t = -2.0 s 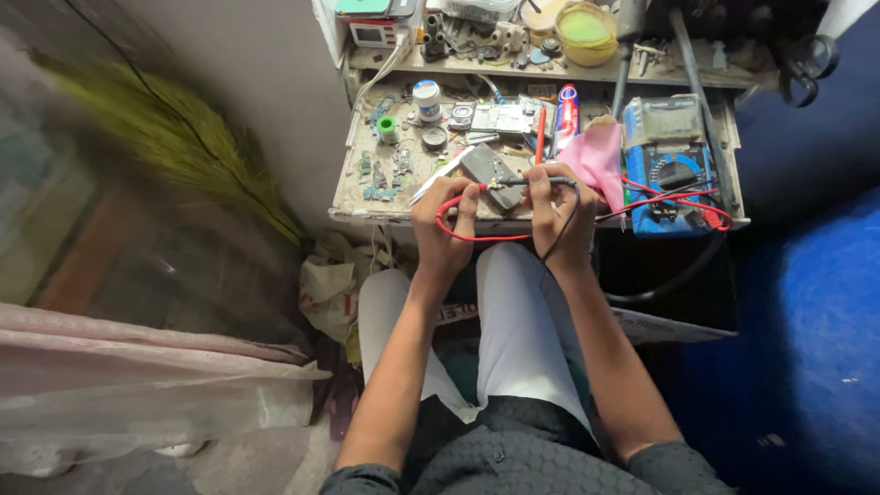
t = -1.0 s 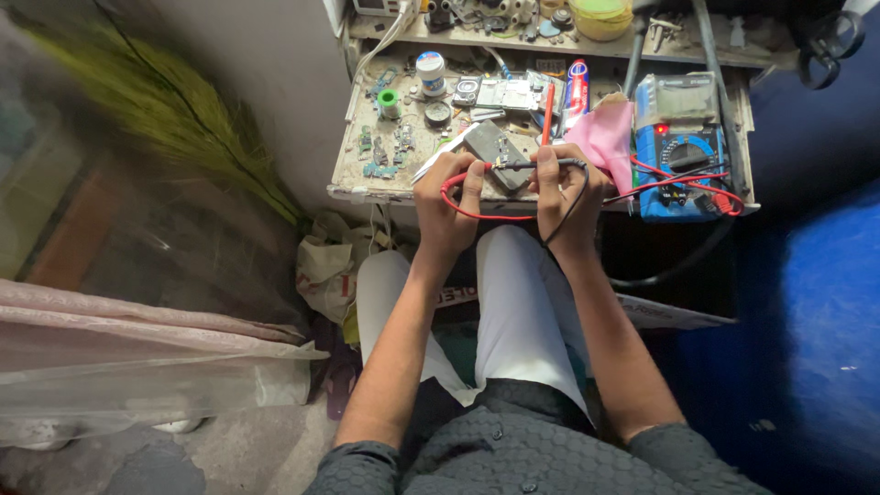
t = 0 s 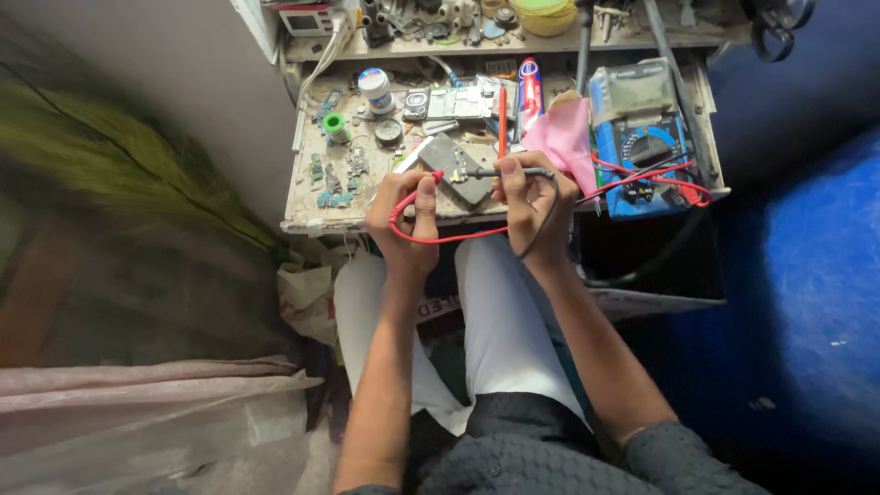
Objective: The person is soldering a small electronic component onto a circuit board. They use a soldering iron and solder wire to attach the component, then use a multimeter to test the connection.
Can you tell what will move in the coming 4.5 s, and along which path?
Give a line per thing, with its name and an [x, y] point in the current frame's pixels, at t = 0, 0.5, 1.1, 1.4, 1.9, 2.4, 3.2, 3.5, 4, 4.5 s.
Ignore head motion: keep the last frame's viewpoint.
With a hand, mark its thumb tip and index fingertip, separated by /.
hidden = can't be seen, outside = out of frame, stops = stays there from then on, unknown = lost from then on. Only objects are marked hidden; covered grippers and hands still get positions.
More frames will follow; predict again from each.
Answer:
black multimeter probe: [500, 172] [509, 170] [498, 177] [495, 180] [492, 178] [493, 179] [487, 180] stops
right hand: [507, 157]/[499, 167] [513, 158]/[504, 166] [505, 160]/[498, 176] [501, 163]/[494, 177] [497, 162]/[492, 178] [496, 164]/[491, 179] [488, 167]/[487, 179] [491, 165]/[487, 176] [488, 166]/[485, 176] [483, 170]/[481, 179]

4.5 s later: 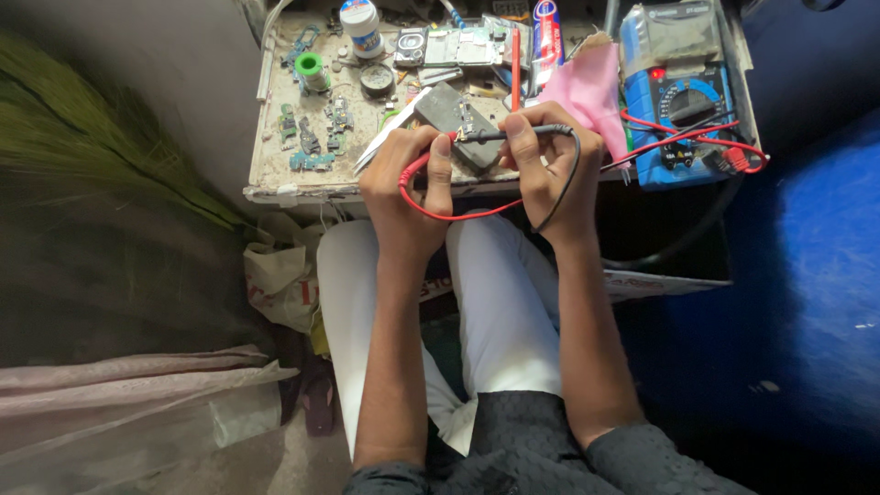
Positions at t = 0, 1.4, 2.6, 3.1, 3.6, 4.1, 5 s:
red multimeter probe: [424, 158] [426, 167] [600, 333] hidden hidden hidden hidden
black multimeter probe: [509, 133] [552, 125] [613, 330] hidden hidden hidden hidden
metal tweezers: [392, 127] [392, 127] [392, 127] [392, 127] [392, 127] [392, 127] [509, 39]
left hand: [443, 136]/[441, 140] [445, 139]/[442, 137] [605, 367]/[605, 344] [541, 323]/[543, 311] [519, 299]/[524, 290] [521, 290]/[524, 283] [521, 283]/[523, 275]
right hand: [512, 116]/[506, 130] [558, 121]/[546, 108] [633, 335]/[612, 316] [458, 160]/[473, 120] [522, 111]/[528, 92] [414, 123]/[403, 106] [483, 46]/[473, 14]

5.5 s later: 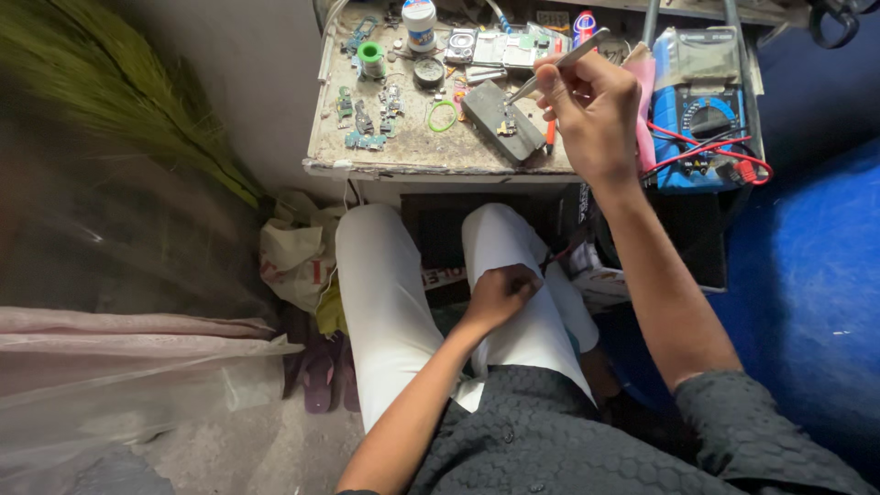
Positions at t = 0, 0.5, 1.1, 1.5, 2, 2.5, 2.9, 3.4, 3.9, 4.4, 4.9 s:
metal tweezers: [557, 66] [555, 52] [540, 60] [541, 60] [427, 40] [481, 35] [557, 56] [447, 95] [398, 45] [393, 55] [382, 44]
small circuit board with gold contacts: [507, 120] [507, 120] [507, 120] [503, 118] [417, 103] [425, 110] stops
right hand: [538, 68]/[540, 67] [533, 47]/[546, 56] [518, 65]/[535, 61] [517, 66]/[529, 55] [409, 54]/[423, 43] [456, 17]/[463, 17] [538, 65]/[540, 53] [434, 106]/[430, 81] [381, 48]/[391, 43] [379, 51]/[391, 41] [373, 63]/[391, 56]

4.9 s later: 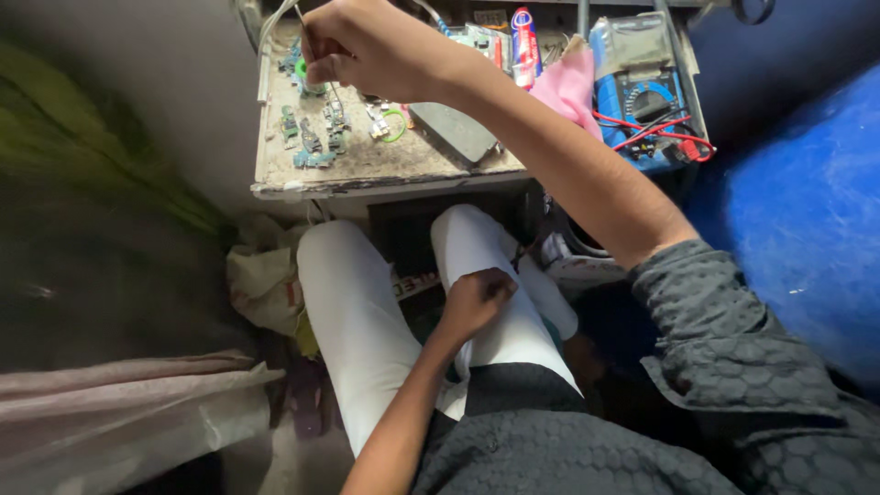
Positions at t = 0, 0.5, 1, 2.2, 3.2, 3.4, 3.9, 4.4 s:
metal tweezers: [316, 55] [308, 66] [318, 71] [294, 75] [345, 77] [340, 73] [335, 73] [330, 82]
small narrow circuit board with silver parts: [335, 117] [335, 117] [331, 119] [358, 121] [353, 116] [347, 116] [341, 118] [340, 123]
right hand: [306, 77]/[324, 67] [296, 73]/[310, 57] [298, 58]/[320, 51] [288, 103]/[293, 84] [336, 71]/[333, 63] [339, 75]/[330, 67] [339, 69]/[328, 65] [327, 86]/[322, 78]

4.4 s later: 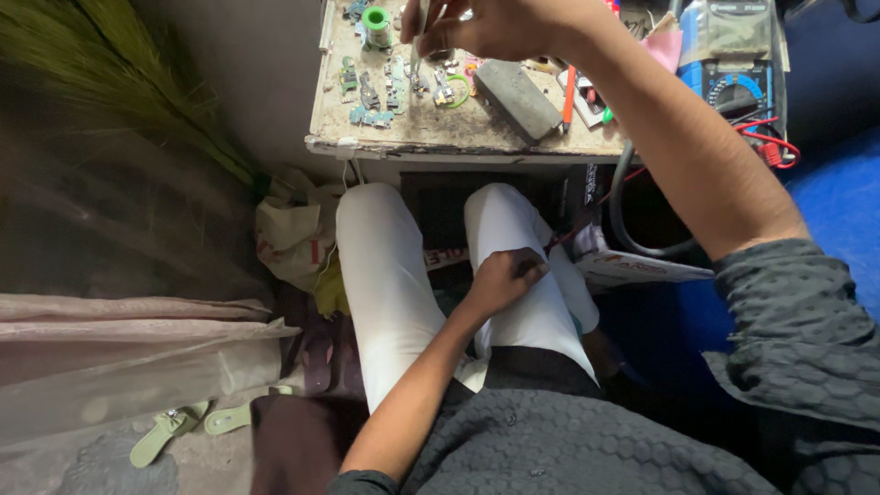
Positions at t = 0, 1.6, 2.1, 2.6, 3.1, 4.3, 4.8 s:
metal tweezers: [418, 41] hidden [527, 54] [494, 30] [418, 36] [433, 75] [433, 75]
small narrow circuit board with silver parts: [419, 85] hidden [519, 91] [527, 100] stops
left hand: [544, 268]/[543, 262] [543, 270]/[542, 263] [542, 273]/[543, 266] [543, 269]/[540, 263] [539, 269]/[540, 262] [541, 268]/[547, 259] [439, 141]/[438, 132]

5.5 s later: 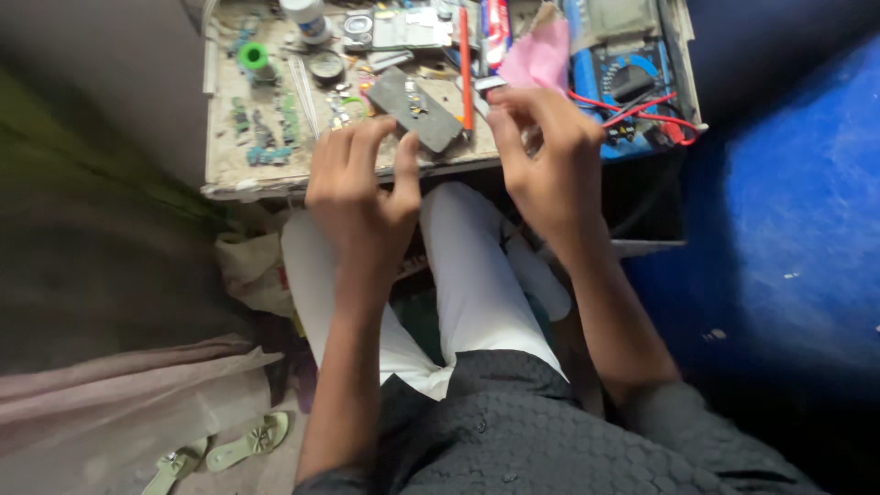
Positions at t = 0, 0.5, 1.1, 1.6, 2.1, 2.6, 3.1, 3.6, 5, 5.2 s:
metal tweezers: [303, 94] [303, 94] [344, 85] [372, 125] [302, 103] [316, 95] [337, 95] [330, 94] [345, 84] [346, 83]
left hand: [408, 142]/[390, 129] [320, 114]/[291, 118] [332, 132]/[316, 135] [415, 119]/[409, 124] [327, 91]/[325, 91] [343, 85]/[337, 85] [366, 90]/[352, 96] [374, 100]/[357, 96] [375, 93]/[365, 88] [373, 95]/[365, 87]
right hand: [498, 115]/[506, 104] [442, 76]/[451, 56] [448, 113]/[446, 64] [429, 150]/[412, 104] [670, 278]/[696, 259] [714, 223]/[728, 219] [559, 201]/[565, 189] [434, 62]/[446, 43] [464, 129]/[466, 114] [444, 130]/[445, 113]

